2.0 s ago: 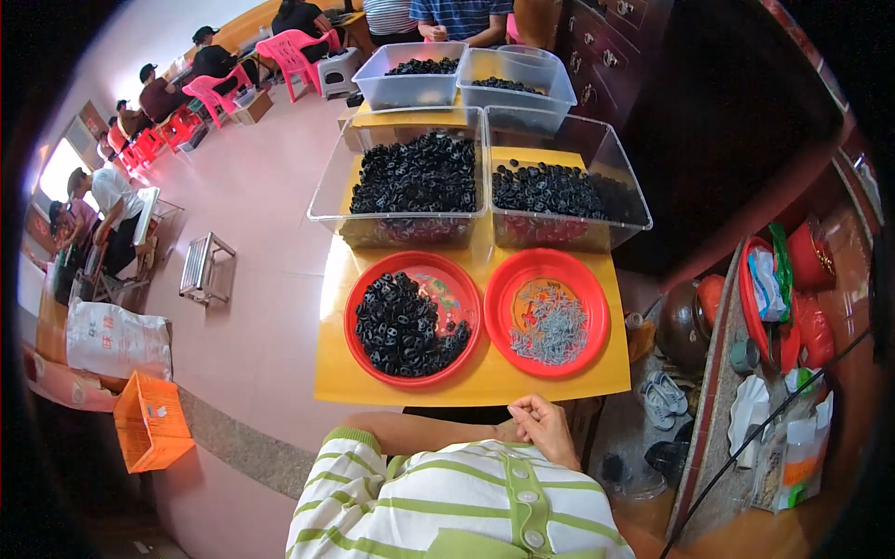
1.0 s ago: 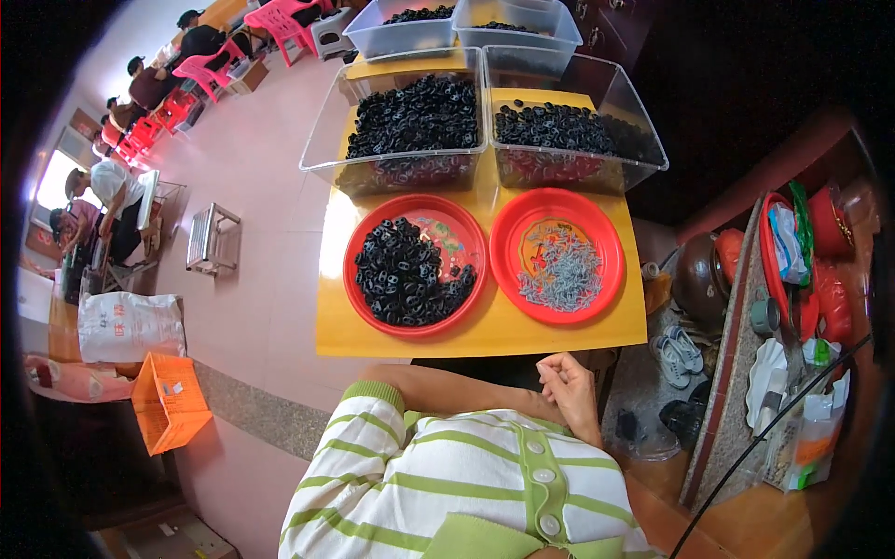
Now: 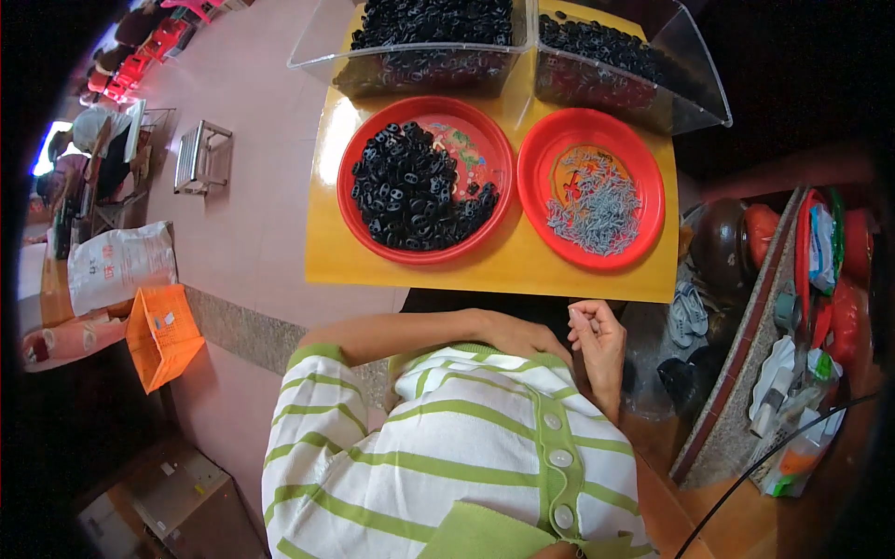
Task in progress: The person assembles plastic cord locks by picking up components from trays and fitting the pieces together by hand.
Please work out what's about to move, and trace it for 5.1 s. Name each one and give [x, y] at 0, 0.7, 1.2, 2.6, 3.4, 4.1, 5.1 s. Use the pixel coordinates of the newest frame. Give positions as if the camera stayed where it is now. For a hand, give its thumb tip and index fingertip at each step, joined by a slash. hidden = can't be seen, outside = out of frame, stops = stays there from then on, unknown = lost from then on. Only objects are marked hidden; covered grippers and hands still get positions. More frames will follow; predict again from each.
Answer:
handful of black plastic parts: hidden hidden hidden [427, 8] [419, 165] [435, 172] hidden
left hand: [552, 377]/[564, 379] [466, 325]/[474, 313] [435, 81]/[449, 70] outside [433, 157]/[418, 154] [437, 182]/[435, 162] [468, 186]/[468, 176]
right hand: [574, 313]/[571, 312] [547, 332]/[549, 329] [551, 317]/[556, 309] [551, 311]/[555, 296] [541, 326]/[542, 323] [537, 326]/[539, 318] [544, 341]/[547, 338]

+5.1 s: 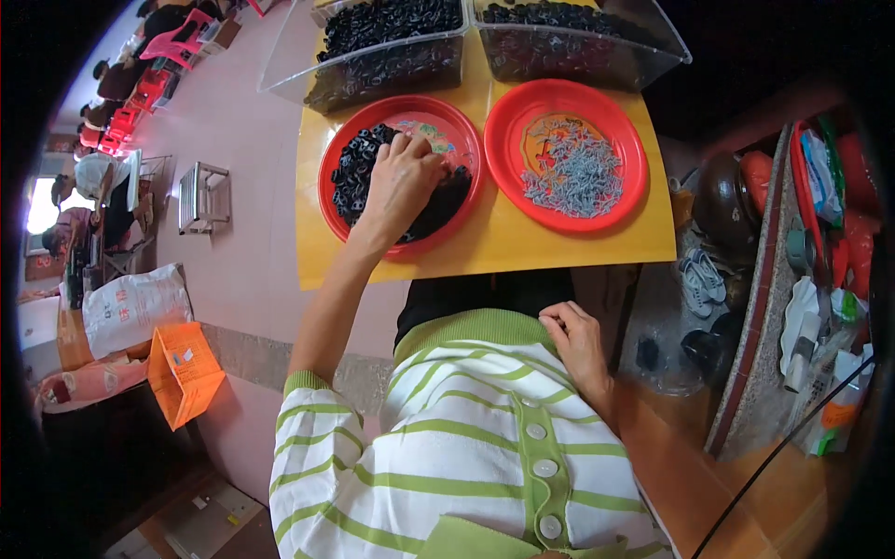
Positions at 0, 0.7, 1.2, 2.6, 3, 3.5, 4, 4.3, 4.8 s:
black cord lock plunger: hidden hidden hidden [463, 202] [476, 226] [506, 231] [507, 228] [503, 194] [504, 177]
small metal spring: hidden hidden hidden hidden hidden hidden hidden [530, 163] [511, 171]
left hand: [443, 171]/[442, 162] [450, 186]/[446, 171] [452, 181]/[453, 167] [459, 212]/[462, 199] [469, 229]/[472, 223] [500, 236]/[504, 221] [504, 233]/[508, 224] [497, 199]/[505, 192] [494, 178]/[506, 176]
right hand: [547, 319]/[550, 316] [533, 233]/[534, 230] [398, 285]/[387, 274] [480, 210]/[477, 201] [544, 189]/[547, 186] [550, 140]/[552, 133] [547, 141]/[549, 134] [547, 158]/[542, 155] [524, 168]/[520, 162]

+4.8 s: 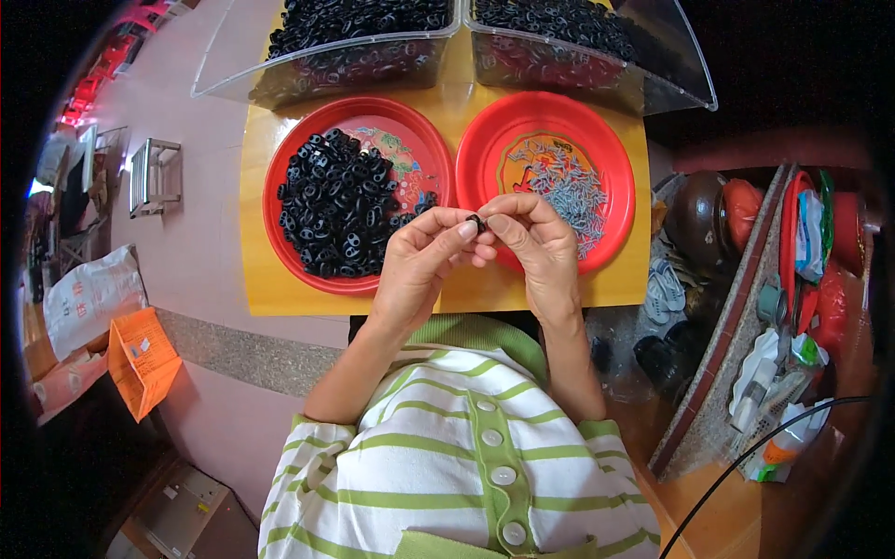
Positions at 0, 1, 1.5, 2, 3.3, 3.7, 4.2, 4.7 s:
black cord lock plunger: [475, 224] [441, 235] [407, 247] [392, 252] [399, 250] [373, 189] [420, 223] [465, 240]
small metal spring: [484, 219] [434, 238] [409, 247] [402, 250] [409, 252] hidden hidden hidden
black cord lock housing: hidden hidden hidden hidden [383, 183] [459, 184] [470, 209] [479, 246]
left hand: [464, 226]/[477, 221] [438, 240]/[448, 234] [402, 254]/[412, 246] [387, 255]/[395, 249] [394, 255]/[400, 251] [354, 198]/[361, 195] [411, 223]/[415, 218] [459, 246]/[466, 242]
right hand: [500, 219]/[496, 209] [459, 235]/[456, 228] [419, 248]/[417, 244] [403, 203]/[400, 192] [391, 187]/[388, 177] [460, 191]/[452, 178] [479, 216]/[469, 203] [495, 241]/[481, 223]

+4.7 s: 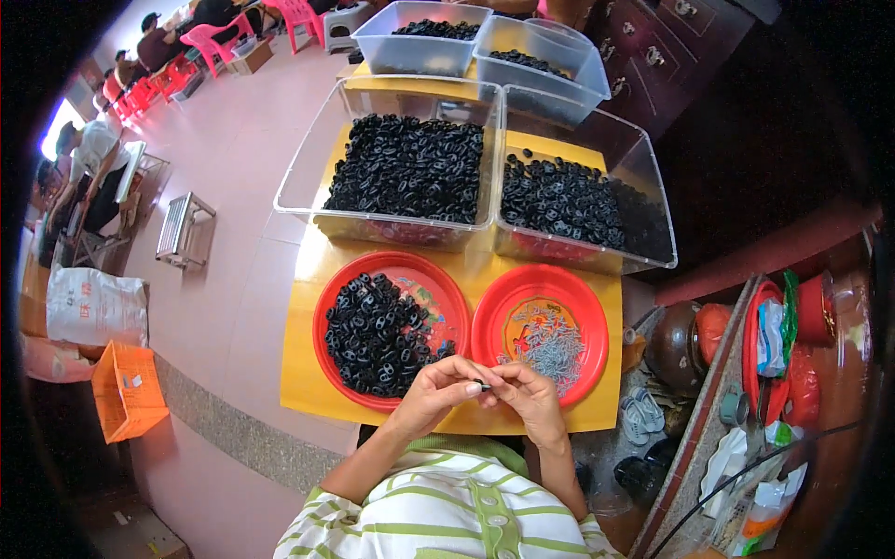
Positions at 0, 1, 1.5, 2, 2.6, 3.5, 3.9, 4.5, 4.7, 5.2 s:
black cord lock plunger: [478, 383] [463, 376] [455, 372] [452, 383] [459, 379] [459, 368] hidden hidden hidden hidden
black cord lock housing: [487, 387] [484, 379] [478, 368] [467, 383] [468, 379] [466, 370] [473, 388] [470, 387] [467, 389] hidden
left hand: [474, 387]/[479, 384] [481, 408]/[483, 405] [452, 375]/[455, 370] [451, 389]/[454, 383] [454, 386]/[461, 378] [448, 369]/[456, 366] [462, 392]/[469, 378] [459, 387]/[464, 377] [457, 388]/[460, 382] [425, 334]/[433, 322]
right hand: [498, 385]/[489, 371] [495, 378]/[486, 376] [488, 372]/[480, 363] [477, 389]/[472, 380] [476, 387]/[472, 375] [466, 384]/[473, 360] [466, 402]/[473, 382] [460, 401]/[473, 378] [458, 403]/[471, 383] [541, 277]/[545, 259]

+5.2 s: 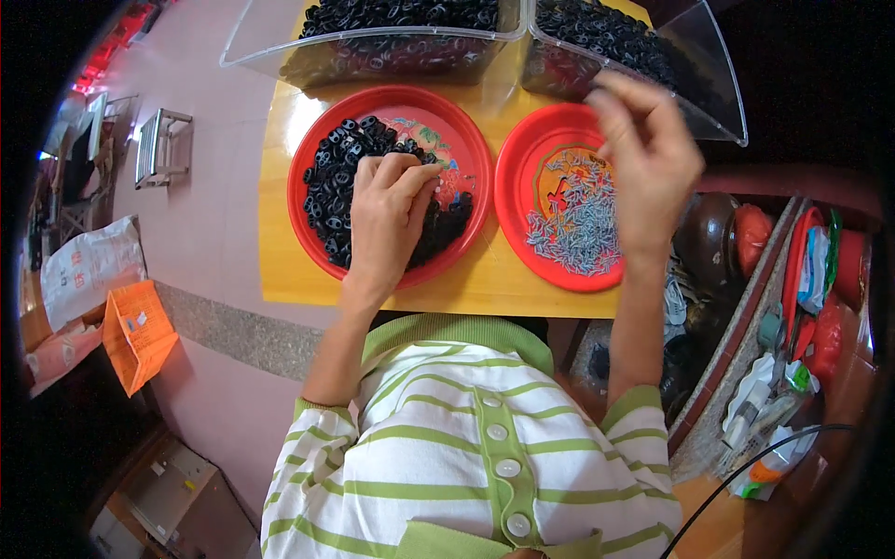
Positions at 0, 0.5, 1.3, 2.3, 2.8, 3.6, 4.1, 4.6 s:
black cord lock plunger: hidden hidden hidden [500, 256] [515, 223] [492, 230] [497, 227] [502, 229]
small metal spring: hidden hidden hidden hidden [544, 203] [526, 235] [515, 231] [515, 232]
left hand: [429, 184]/[439, 166] [420, 181]/[424, 173] [390, 172]/[385, 174] [495, 257]/[504, 252] [509, 227]/[516, 223] [480, 230]/[493, 216] [491, 234]/[500, 226] [495, 230]/[505, 225]
right hand: [598, 104]/[604, 80] [592, 170]/[596, 161] [561, 164]/[559, 160] [559, 187]/[556, 180] [560, 199]/[556, 194] [535, 241]/[536, 228] [529, 235]/[529, 227] [529, 231]/[522, 226]

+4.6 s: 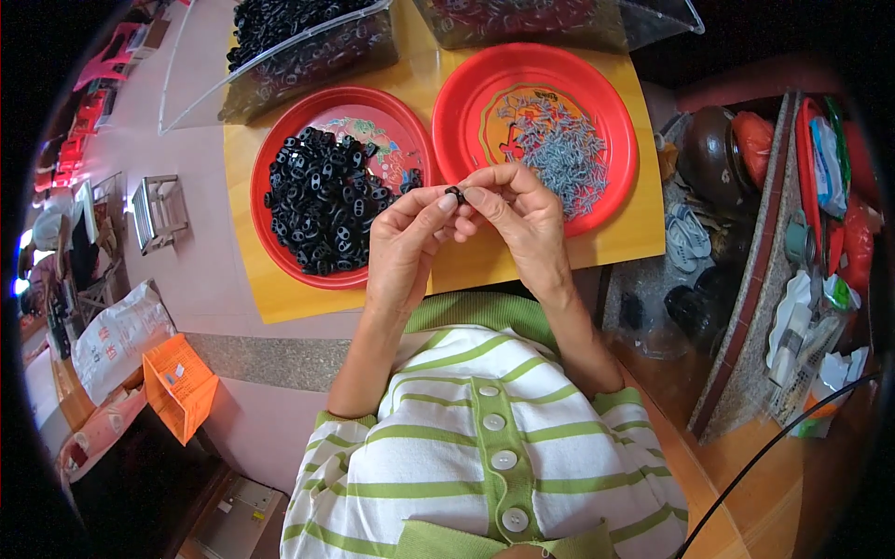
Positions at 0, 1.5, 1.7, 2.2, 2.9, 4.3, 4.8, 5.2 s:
black cord lock plunger: [453, 194] [400, 241] [400, 236] [396, 233] [395, 232] [414, 203] stops
small metal spring: [463, 194] [411, 240] [411, 235] [406, 232] [405, 230] [424, 202] [425, 200] hidden
black cord lock housing: hidden hidden hidden hidden [378, 171] [433, 196] stops
left hand: [444, 198]/[456, 190] [398, 246]/[403, 244] [398, 244]/[404, 240] [394, 238]/[403, 235] [393, 236]/[402, 233] [410, 208]/[419, 204] [413, 209]/[420, 203] [405, 206]/[420, 194]
right hand: [476, 188]/[470, 186] [394, 197]/[389, 186] [398, 196]/[398, 189] [394, 184]/[388, 169] [389, 172]/[387, 158] [445, 205]/[429, 185] stops

